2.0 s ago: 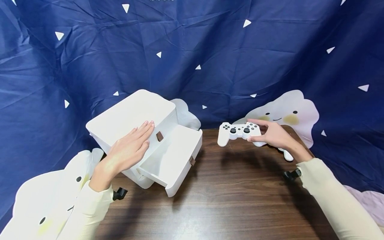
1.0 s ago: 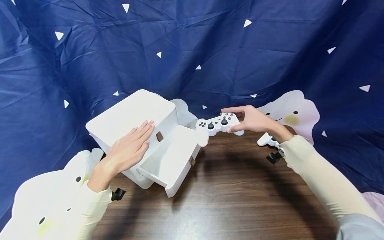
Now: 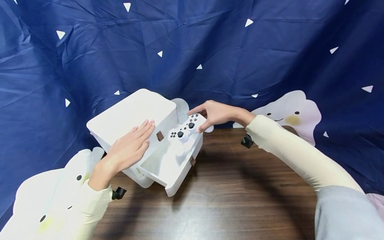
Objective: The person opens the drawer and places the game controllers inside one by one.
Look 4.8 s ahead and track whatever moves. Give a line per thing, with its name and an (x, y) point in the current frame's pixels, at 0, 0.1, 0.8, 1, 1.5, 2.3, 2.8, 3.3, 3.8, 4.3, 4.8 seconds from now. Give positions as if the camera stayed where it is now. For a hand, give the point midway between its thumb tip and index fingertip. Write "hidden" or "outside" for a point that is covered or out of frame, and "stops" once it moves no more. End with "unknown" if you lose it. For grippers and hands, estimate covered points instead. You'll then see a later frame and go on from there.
white game controller: (186, 130) (181, 133) (168, 145) (170, 149) (172, 151) (168, 152) (171, 151) (174, 152) stops
right hand: (197, 123) (192, 126) (179, 135) (178, 138) (176, 143) (180, 143) (182, 143) (182, 142) (187, 142) (197, 145) (210, 156)

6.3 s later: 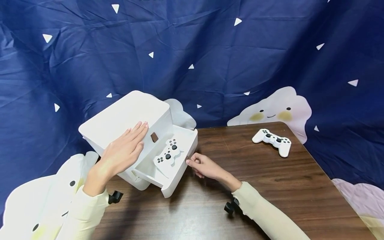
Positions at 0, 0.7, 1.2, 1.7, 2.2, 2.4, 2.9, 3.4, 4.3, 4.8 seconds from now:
white drawer with brown tab: (173, 159) (173, 160) (169, 158) (164, 156) (160, 155) (158, 154) stops
right hand: (194, 164) (193, 165) (185, 163) (180, 160) (174, 157) (171, 156) (164, 152) (163, 153) (170, 159) (168, 162)

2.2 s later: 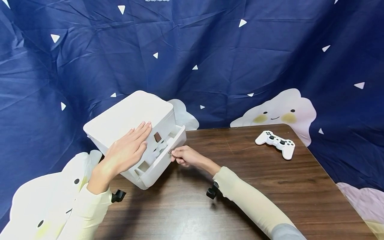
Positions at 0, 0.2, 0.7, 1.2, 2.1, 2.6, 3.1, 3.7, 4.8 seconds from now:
white drawer with brown tab: hidden (161, 166) (161, 166) (161, 166) (161, 166) (162, 164) (162, 163) (162, 163) (169, 166)
right hand: (177, 157) (174, 156) (167, 152) (166, 152) (173, 159) (171, 163) (171, 163) (172, 163) (185, 169)

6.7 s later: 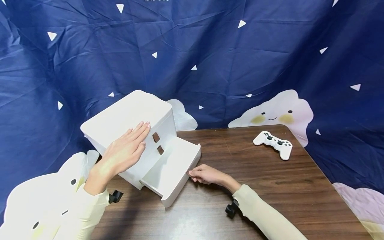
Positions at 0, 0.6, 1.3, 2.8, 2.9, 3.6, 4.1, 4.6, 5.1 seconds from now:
white game controller: (274, 143) (274, 143) (274, 143) (273, 142) (273, 142) (272, 143) (269, 138) (262, 134) (250, 131)
right hand: (197, 177) (225, 161) (269, 140) (286, 144) (286, 144) (286, 144) (282, 140) (274, 135) (262, 130)

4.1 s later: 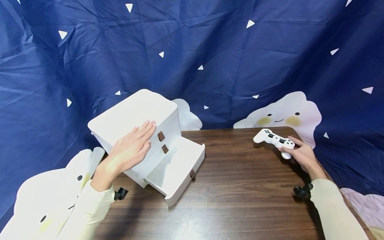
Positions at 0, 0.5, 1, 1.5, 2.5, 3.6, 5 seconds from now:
white game controller: (275, 140) (268, 136) (256, 132) (242, 130) (207, 131) (178, 151) (175, 160)
right hand: (288, 142) (280, 137) (268, 132) (253, 128) (218, 127) (187, 143) (181, 154)

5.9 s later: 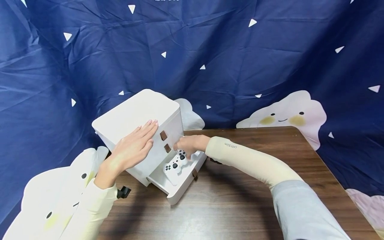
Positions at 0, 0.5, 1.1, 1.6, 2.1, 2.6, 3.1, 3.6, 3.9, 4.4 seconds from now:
right hand: (186, 155) (187, 155) (195, 148) (203, 152) (205, 166) (201, 174) (201, 178) (201, 175) (198, 175) (189, 169)

